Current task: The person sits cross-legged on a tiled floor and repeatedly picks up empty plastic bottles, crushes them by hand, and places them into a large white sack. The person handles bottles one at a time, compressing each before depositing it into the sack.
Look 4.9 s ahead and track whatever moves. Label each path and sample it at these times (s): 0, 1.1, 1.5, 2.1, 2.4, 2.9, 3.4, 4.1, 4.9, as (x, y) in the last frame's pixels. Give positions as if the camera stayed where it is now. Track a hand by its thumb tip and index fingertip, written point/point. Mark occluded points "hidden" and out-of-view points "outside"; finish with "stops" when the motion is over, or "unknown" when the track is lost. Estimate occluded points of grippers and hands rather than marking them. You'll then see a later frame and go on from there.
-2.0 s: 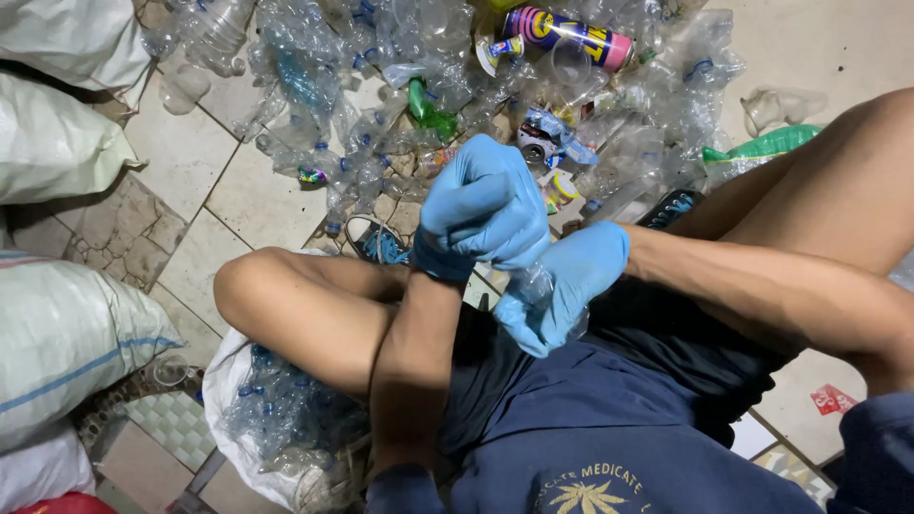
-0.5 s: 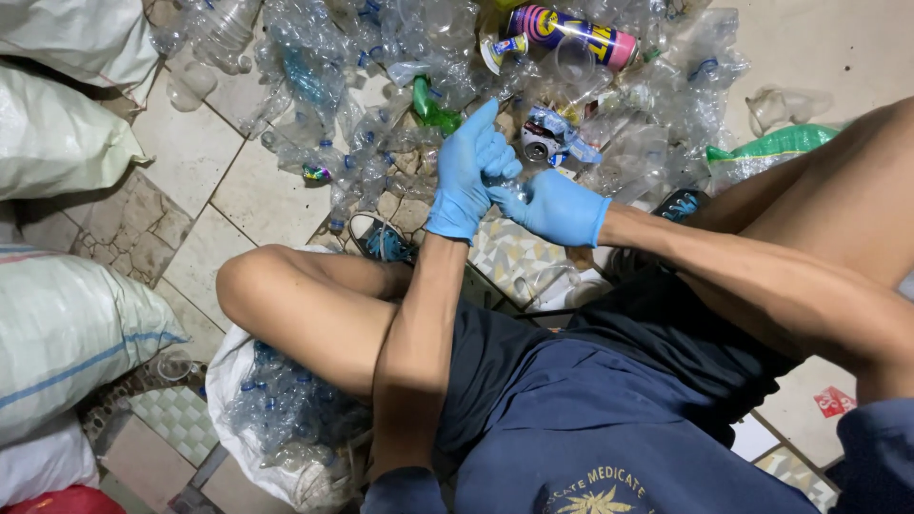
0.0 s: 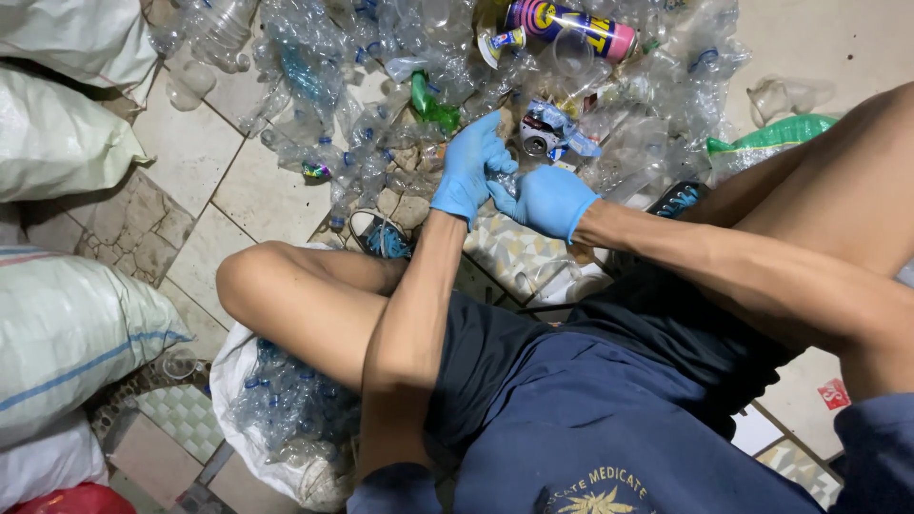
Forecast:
clear plastic bottle: (510, 183) (514, 180) (549, 164) (246, 271) (190, 442) (277, 458) hidden hidden hidden
left hand: (504, 111)/(484, 144) (493, 124)/(496, 144) (550, 179)/(537, 156) (288, 296)/(291, 284) (207, 433)/(230, 439) (286, 449)/(306, 455) unknown
right hand: (492, 187)/(528, 202) (531, 129)/(522, 174) (568, 62)/(550, 171) (585, 159)/(609, 157) (640, 142)/(644, 143) (633, 153)/(636, 161) (628, 170)/(627, 177) (567, 158)/(581, 158) (502, 83)/(502, 83)

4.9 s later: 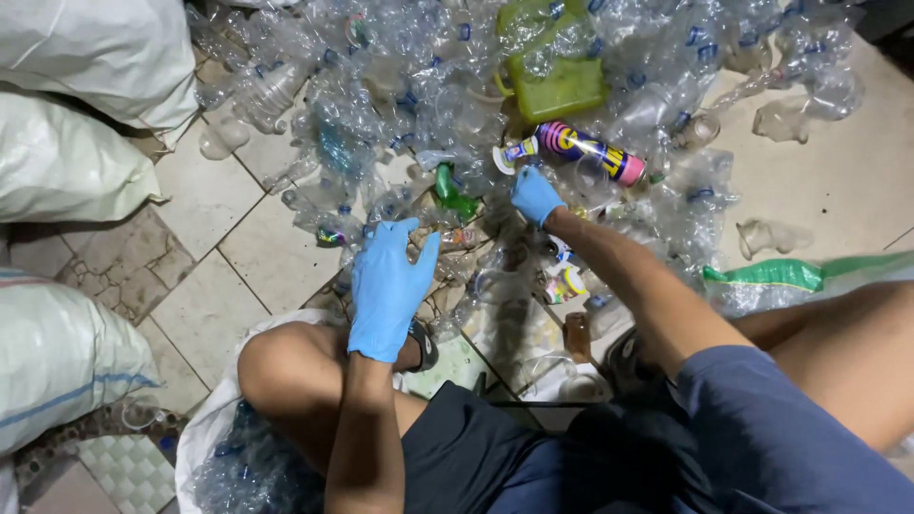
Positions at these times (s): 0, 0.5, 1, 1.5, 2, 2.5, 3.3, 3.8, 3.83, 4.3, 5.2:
clear plastic bottle with blue neck ring: hidden (486, 281) (531, 346) (507, 293) (515, 295) (499, 341) (508, 321) (499, 361) (499, 359) (505, 333) (507, 333)
left hand: (436, 236)/(418, 224) (491, 240)/(488, 232) (491, 251)/(491, 289) (487, 235)/(498, 266) (496, 243)/(515, 241) (503, 281)/(477, 324) (467, 259)/(500, 271) (471, 263)/(470, 323) (471, 262)/(469, 321) (489, 251)/(493, 309) (453, 255)/(503, 250)
right hand: (516, 186)/(517, 186) (500, 291)/(479, 285) (578, 358)/(499, 377) (504, 324)/(523, 301) (522, 297)/(537, 326) (519, 334)/(516, 356) (523, 336)/(534, 374) (510, 361)/(515, 396) (507, 362)/(512, 391) (504, 332)/(507, 338) (513, 351)/(534, 391)

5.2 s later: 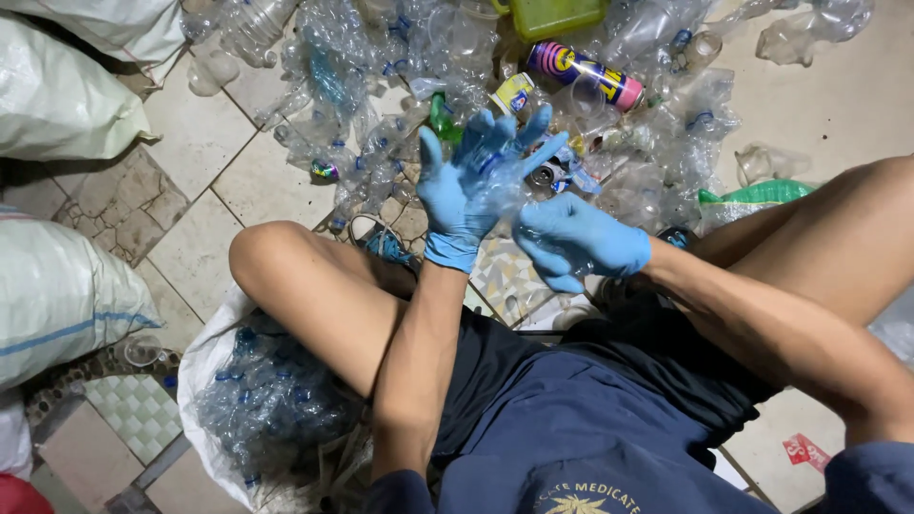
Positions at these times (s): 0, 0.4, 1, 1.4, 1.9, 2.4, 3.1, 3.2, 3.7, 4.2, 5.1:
clear plastic bottle with blue neck ring: (513, 201) (523, 244) (511, 215) (515, 215) (512, 211) (511, 213) (507, 247) (513, 253) (511, 253) (527, 246) (514, 283)
left hand: (460, 120)/(509, 121) (469, 135)/(479, 194) (504, 124)/(500, 184) (501, 133)/(510, 183) (502, 116)/(493, 176) (495, 122)/(502, 168) (466, 126)/(448, 190) (473, 131)/(452, 194) (529, 149)/(490, 212) (534, 150)/(528, 204) (495, 184)/(461, 238)
right hand: (518, 218)/(538, 258) (532, 235)/(533, 271) (507, 226)/(538, 246) (506, 215)/(519, 231) (501, 233)/(506, 223) (509, 231)/(512, 200) (547, 257)/(521, 268) (551, 288)/(520, 295) (522, 299)/(532, 287) (520, 281)/(549, 270) (554, 324)/(526, 340)

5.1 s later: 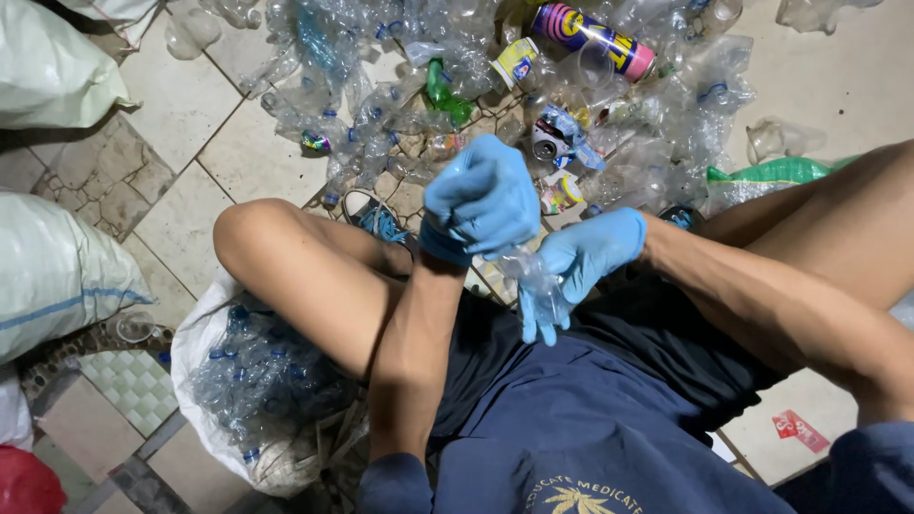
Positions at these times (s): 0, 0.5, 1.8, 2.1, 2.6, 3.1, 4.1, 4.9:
clear plastic bottle with blue neck ring: (520, 266) (505, 247) (512, 204) (515, 207) (509, 204) (519, 223) (520, 177) (271, 259)
left hand: (503, 158)/(463, 217) (526, 145)/(468, 206) (488, 108)/(493, 160) (493, 132)/(511, 158) (392, 110)/(481, 113) (485, 91)/(491, 174) (441, 98)/(505, 98) (289, 287)/(305, 260)
right hand: (561, 308)/(530, 324) (525, 298)/(539, 292) (518, 235)/(529, 213) (520, 242)/(531, 216) (532, 267)/(549, 270) (544, 264)/(543, 253) (549, 236)/(552, 247) (553, 133)/(552, 155)

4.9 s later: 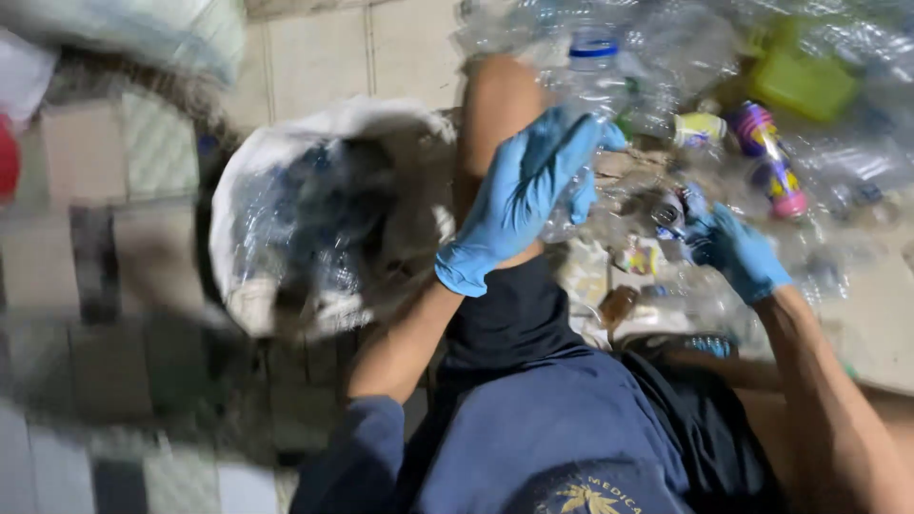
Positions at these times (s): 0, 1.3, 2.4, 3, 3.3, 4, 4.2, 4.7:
clear plastic bottle with blue neck ring: (588, 114) (283, 229) hidden hidden hidden hidden hidden hidden
clear uncapped plastic bottle: hidden hidden hidden hidden hidden (551, 178) (555, 176) (673, 99)
left hand: (584, 146)/(608, 137) (301, 235)/(302, 244) (259, 239)/(268, 259) (389, 45)/(386, 28) outside (660, 53)/(624, 49) (656, 49)/(619, 52) outside/(655, 6)
right hand: (718, 205)/(699, 221) (714, 216)/(706, 241) (671, 258)/(686, 280) (671, 229)/(677, 243) (639, 209)/(641, 222) (574, 182)/(571, 188) (575, 184)/(575, 188) (669, 168)/(688, 164)

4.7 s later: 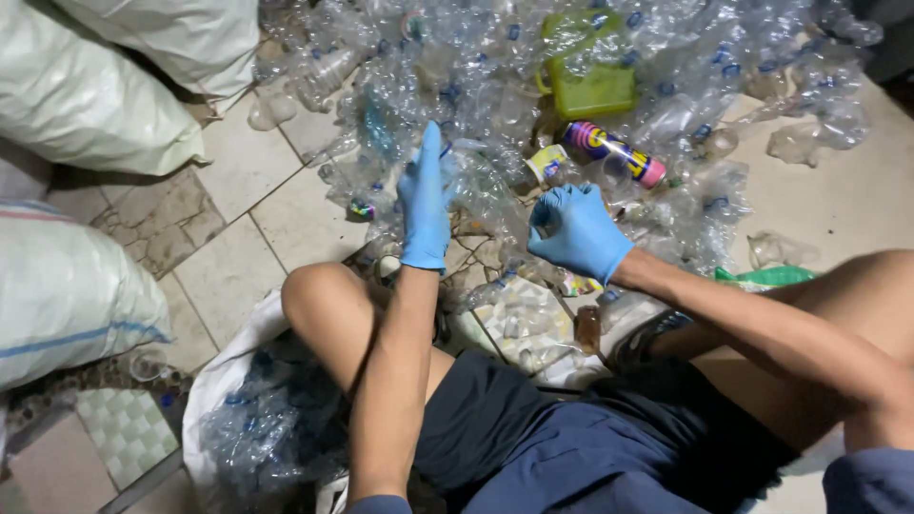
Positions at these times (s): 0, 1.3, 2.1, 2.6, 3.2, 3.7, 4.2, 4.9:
clear uncapped plastic bottle: (493, 196) (548, 274) (542, 253) (578, 271) (559, 272) (562, 254) (569, 279) (562, 326)
left hand: (439, 130)/(435, 146) (526, 175)/(521, 216) (528, 186)/(540, 215) (542, 183)/(580, 198) (550, 196)/(544, 246) (565, 214)/(555, 250) (577, 225)/(559, 285) (602, 268)/(563, 305)
right hand: (531, 237)/(541, 228) (582, 273)/(545, 331) (524, 268)/(546, 257) (573, 239)/(578, 300) (592, 228)/(572, 278) (581, 214)/(572, 244) (596, 277)/(585, 291) (584, 403)/(574, 373)

